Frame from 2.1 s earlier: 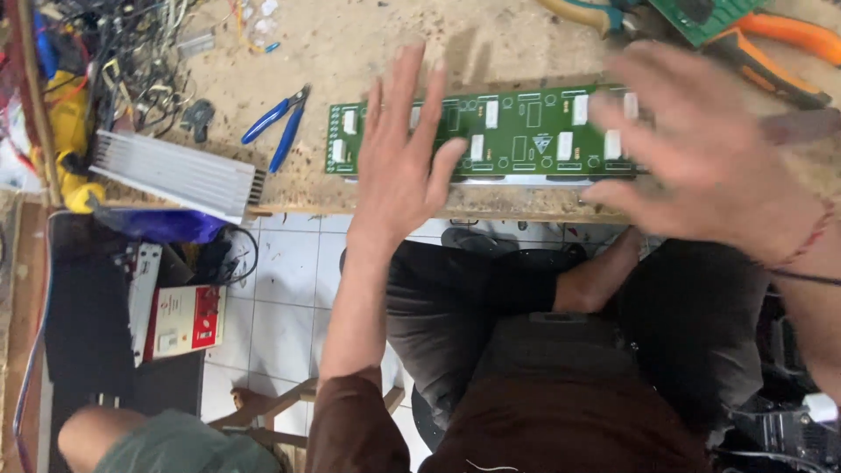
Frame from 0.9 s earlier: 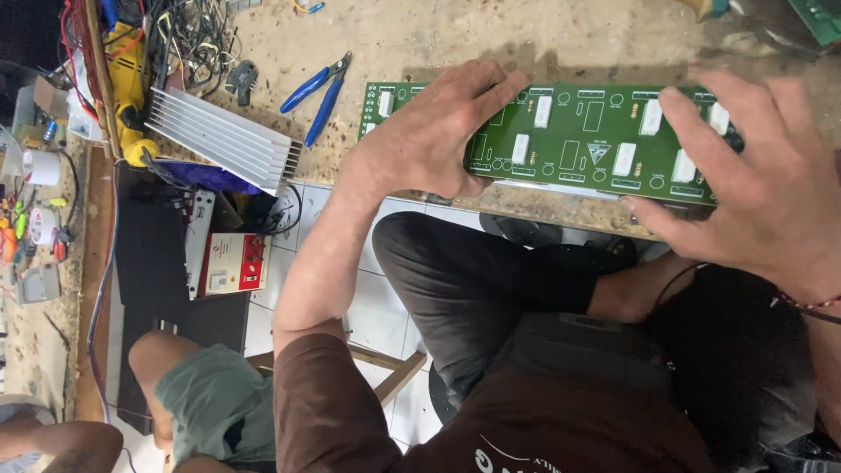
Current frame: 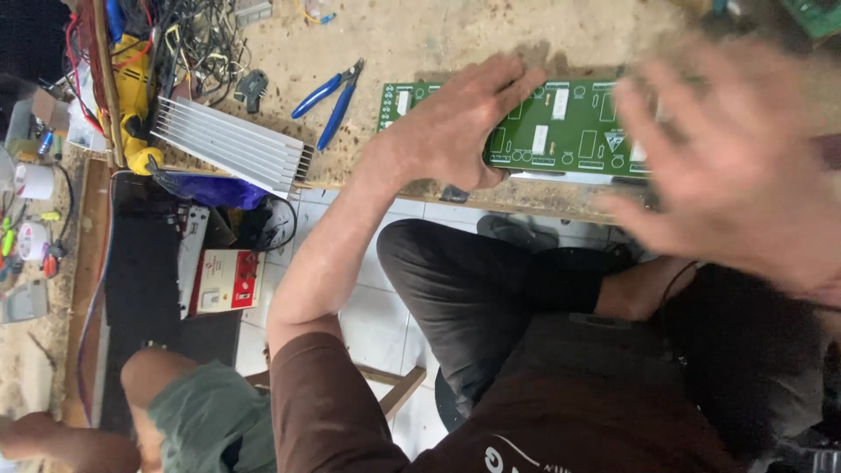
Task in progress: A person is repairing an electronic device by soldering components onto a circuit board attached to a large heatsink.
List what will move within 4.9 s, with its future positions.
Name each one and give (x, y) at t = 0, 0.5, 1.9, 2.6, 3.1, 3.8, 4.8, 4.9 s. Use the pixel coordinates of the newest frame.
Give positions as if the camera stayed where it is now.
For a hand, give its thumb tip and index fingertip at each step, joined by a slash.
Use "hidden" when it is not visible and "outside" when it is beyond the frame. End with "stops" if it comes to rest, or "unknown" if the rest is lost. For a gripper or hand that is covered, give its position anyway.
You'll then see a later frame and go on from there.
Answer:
left hand: (502, 174)/(544, 74) (493, 168)/(508, 70) (491, 164)/(508, 82) (462, 167)/(479, 69) (469, 165)/(487, 70) stops
right hand: (585, 194)/(634, 81) (506, 171)/(531, 77) (498, 182)/(499, 36) (497, 178)/(506, 44) (500, 178)/(508, 50) (492, 180)/(484, 51) (503, 189)/(482, 58) (516, 195)/(491, 59)

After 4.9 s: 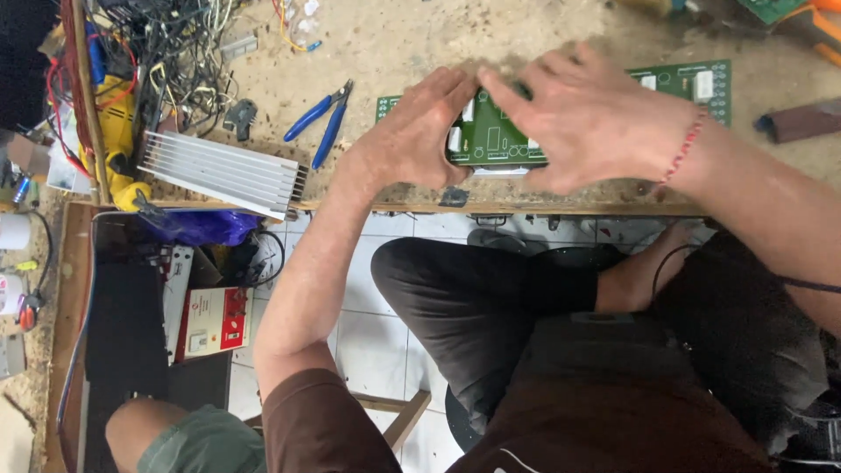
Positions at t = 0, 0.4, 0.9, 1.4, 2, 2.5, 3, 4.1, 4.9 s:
green circuit board with large aluminium heatsink: (547, 121) (546, 124) (547, 121) (541, 125) (541, 133) (540, 127) (548, 132) (518, 132) (494, 128)
left hand: (465, 172)/(479, 76) (504, 173)/(517, 82) (507, 169)/(515, 79) (506, 176)/(526, 83) (627, 180)/(657, 64) (626, 179)/(649, 74) (666, 174)/(664, 73) (460, 171)/(449, 69) (402, 168)/(411, 121)
right hand: (518, 192)/(483, 68) (530, 179)/(507, 59) (530, 177)/(507, 67) (537, 190)/(501, 58) (667, 186)/(655, 44) (670, 189)/(658, 56) (666, 182)/(662, 55) (557, 181)/(540, 73) (452, 176)/(427, 80)

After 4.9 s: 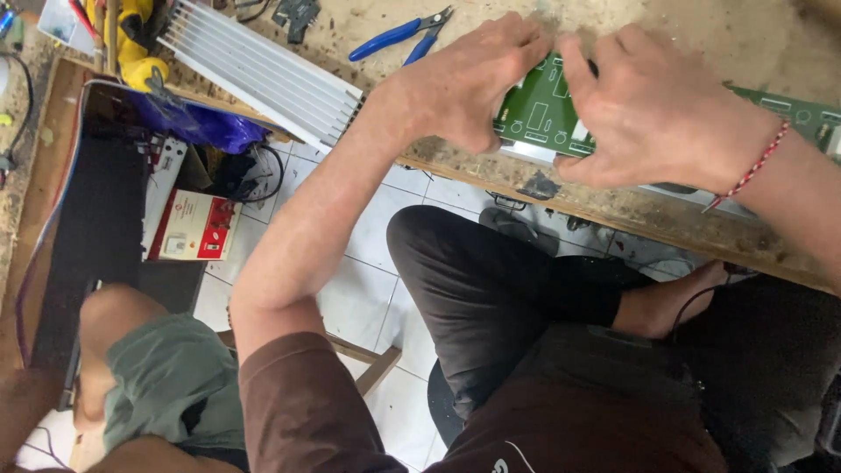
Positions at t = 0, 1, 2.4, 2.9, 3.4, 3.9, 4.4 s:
green circuit board with large aluminium heatsink: (631, 125) (683, 130) (650, 134) (649, 133) (641, 139) stops
left hand: (494, 138)/(530, 84) (498, 143)/(520, 80) (499, 142)/(560, 45) (616, 201)/(720, 45) (779, 214)/(824, 113) (767, 215)/(831, 118) (781, 220)/(838, 125)
right hand: (552, 164)/(568, 39) (505, 160)/(532, 8) (814, 251)/outside (820, 244)/outside (815, 245)/outside outside (746, 317)/(825, 218)

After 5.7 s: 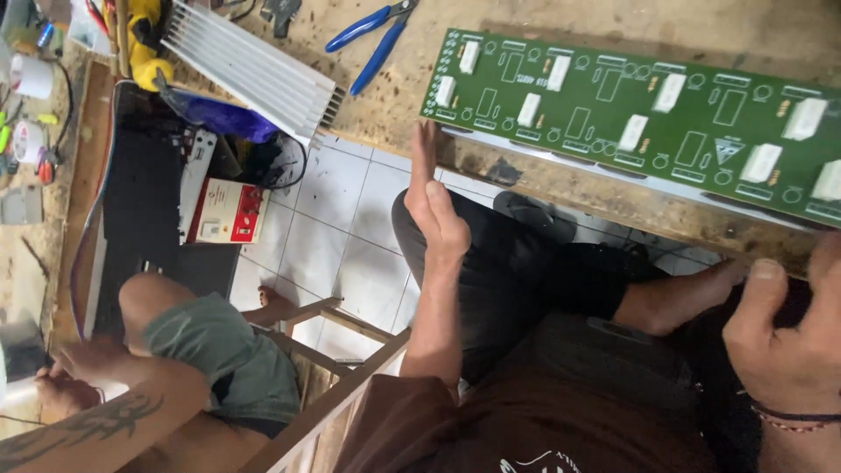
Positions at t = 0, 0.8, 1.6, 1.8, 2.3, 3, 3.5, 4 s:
green circuit board with large aluminium heatsink: (624, 116) (624, 116) (620, 122) (621, 121) (621, 118) (597, 129) (614, 93) (650, 91)
left hand: (432, 182)/(418, 128) (445, 167)/(426, 131) (471, 138)/(449, 15) (471, 139)/(450, 14) (478, 146)/(440, 2) (414, 130)/(419, 30) (396, 17)/outside (536, 105)/(641, 62)
right hand: (775, 263)/(827, 228) (788, 257)/outside (760, 223)/outside (757, 225)/outside (751, 248)/outside (753, 297)/outside (742, 310)/outside (694, 309)/outside

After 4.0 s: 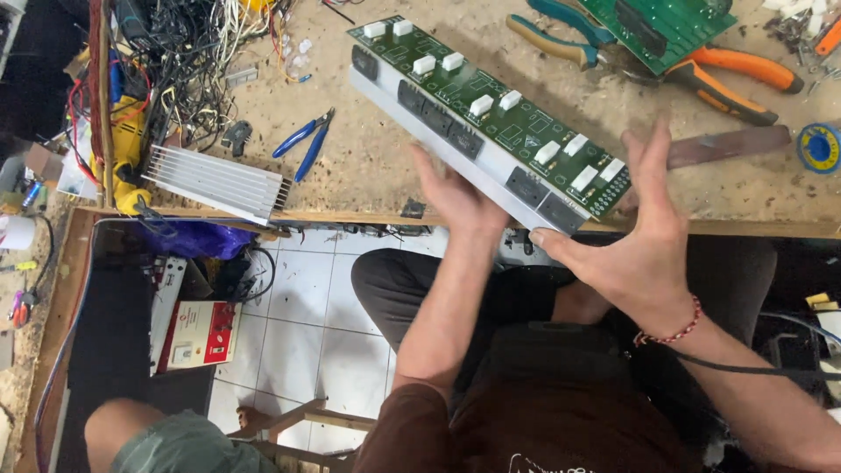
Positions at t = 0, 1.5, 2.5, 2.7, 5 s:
green circuit board with large aluminium heatsink: (484, 127) (497, 100) (503, 127) (502, 133) (492, 141)
left hand: (410, 145)/(462, 109) (478, 153)/(485, 57) (492, 170)/(517, 99) (494, 171)/(515, 106) outside
right hand: (534, 238)/(668, 121) (651, 223)/(779, 166) (658, 220)/(768, 171) (655, 218)/(761, 167) unknown

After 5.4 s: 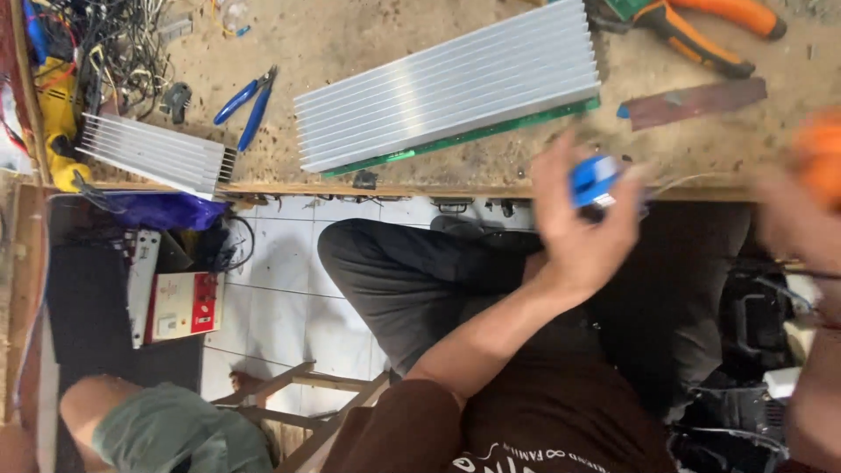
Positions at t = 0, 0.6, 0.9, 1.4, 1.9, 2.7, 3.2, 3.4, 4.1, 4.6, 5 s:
blue spool of solder wire: (595, 185) (564, 255) (575, 258) (510, 195) (534, 191) (533, 186) (540, 186) (543, 184) (546, 179) (546, 179) (532, 196)
orange-handled soldering iron: (820, 160) (681, 163) (661, 153) (689, 204) (683, 191) (677, 184) (674, 181) (673, 180) (671, 181) (670, 182) (695, 195)
left hand: (640, 168)/(601, 141) (584, 251)/(580, 208) (594, 264)/(595, 231) (527, 177)/(530, 166) (549, 172)/(557, 160) (541, 177)/(563, 158) (542, 177)/(564, 157) (544, 173)/(566, 154) (549, 168)/(567, 151) (550, 167)/(570, 149) (538, 181)/(564, 158)
right hand: (724, 177)/(755, 149) (615, 207)/(620, 206) (610, 193)/(611, 193) (719, 239)/(719, 195) (702, 216)/(711, 188) (693, 208)/(706, 180) (693, 203)/(703, 177) (694, 199)/(700, 175) (689, 200)/(696, 177) (689, 201)/(696, 177) (709, 221)/(718, 196)

